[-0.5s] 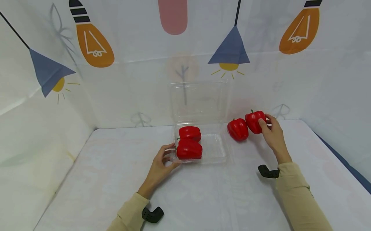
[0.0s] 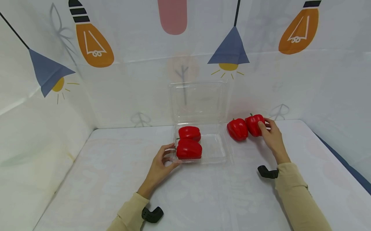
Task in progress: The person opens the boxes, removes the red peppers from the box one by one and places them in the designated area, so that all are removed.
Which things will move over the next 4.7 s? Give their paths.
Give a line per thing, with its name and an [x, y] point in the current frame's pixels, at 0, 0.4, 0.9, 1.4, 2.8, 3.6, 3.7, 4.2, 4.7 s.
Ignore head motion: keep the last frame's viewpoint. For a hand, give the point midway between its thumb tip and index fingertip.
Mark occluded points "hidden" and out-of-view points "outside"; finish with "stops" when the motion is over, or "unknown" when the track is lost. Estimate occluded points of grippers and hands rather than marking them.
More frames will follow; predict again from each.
right hand: [266, 120] [266, 122] [267, 124] [267, 125] [273, 123] [259, 118] [254, 119] [236, 127] [221, 136]

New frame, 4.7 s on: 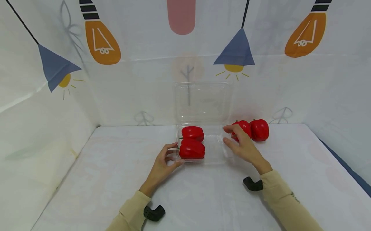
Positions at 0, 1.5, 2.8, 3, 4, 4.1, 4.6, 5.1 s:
red bell pepper: [192, 150] [192, 149] [194, 146] [196, 145] [206, 138] [207, 138] [213, 137] [221, 135]
right hand: [225, 136] [193, 152] [195, 147] [197, 146] [207, 139] [208, 139] [214, 136] [222, 133]

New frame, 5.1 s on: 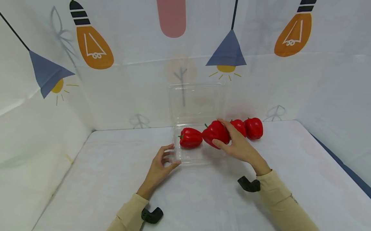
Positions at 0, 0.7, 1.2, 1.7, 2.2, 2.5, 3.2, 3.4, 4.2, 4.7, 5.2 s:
red bell pepper: [216, 135] [227, 134] [236, 133] [241, 136] [242, 140] [244, 144] [246, 149] [244, 148] [242, 145] stops
right hand: [217, 133] [228, 131] [239, 130] [243, 132] [245, 137] [247, 141] [248, 146] [246, 145] [244, 141] stops

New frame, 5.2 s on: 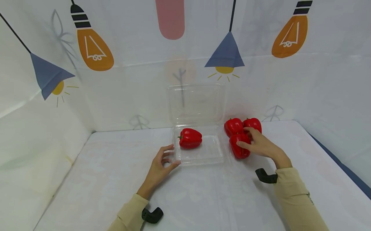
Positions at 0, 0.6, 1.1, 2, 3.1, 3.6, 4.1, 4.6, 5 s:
right hand: [244, 138] [241, 131] [234, 132] [217, 140] [202, 144] [197, 141] [190, 137] [187, 138] [187, 140]

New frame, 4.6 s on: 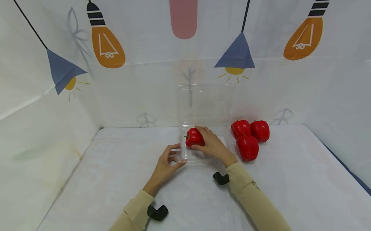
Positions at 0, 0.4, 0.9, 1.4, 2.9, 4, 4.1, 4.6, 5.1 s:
red bell pepper: [196, 138] [196, 139] [196, 139] [198, 139] [209, 142] [221, 138] [222, 138] [228, 136] [234, 134]
right hand: [194, 138] [194, 139] [194, 139] [197, 139] [207, 141] [222, 137] [223, 137] [228, 133] [235, 131]

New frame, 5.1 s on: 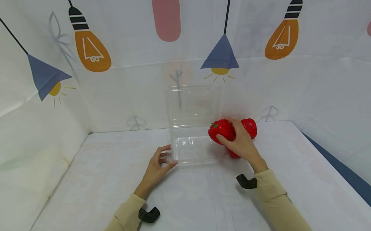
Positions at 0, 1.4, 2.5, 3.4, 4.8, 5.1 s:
red bell pepper: [222, 132] [238, 128] [251, 130] [260, 140] [259, 147] [259, 147]
left hand: [174, 156] [174, 156] [173, 156] [172, 157] [165, 153] [166, 157]
right hand: [223, 129] [245, 123] [259, 123] [267, 134] [265, 141] [265, 141]

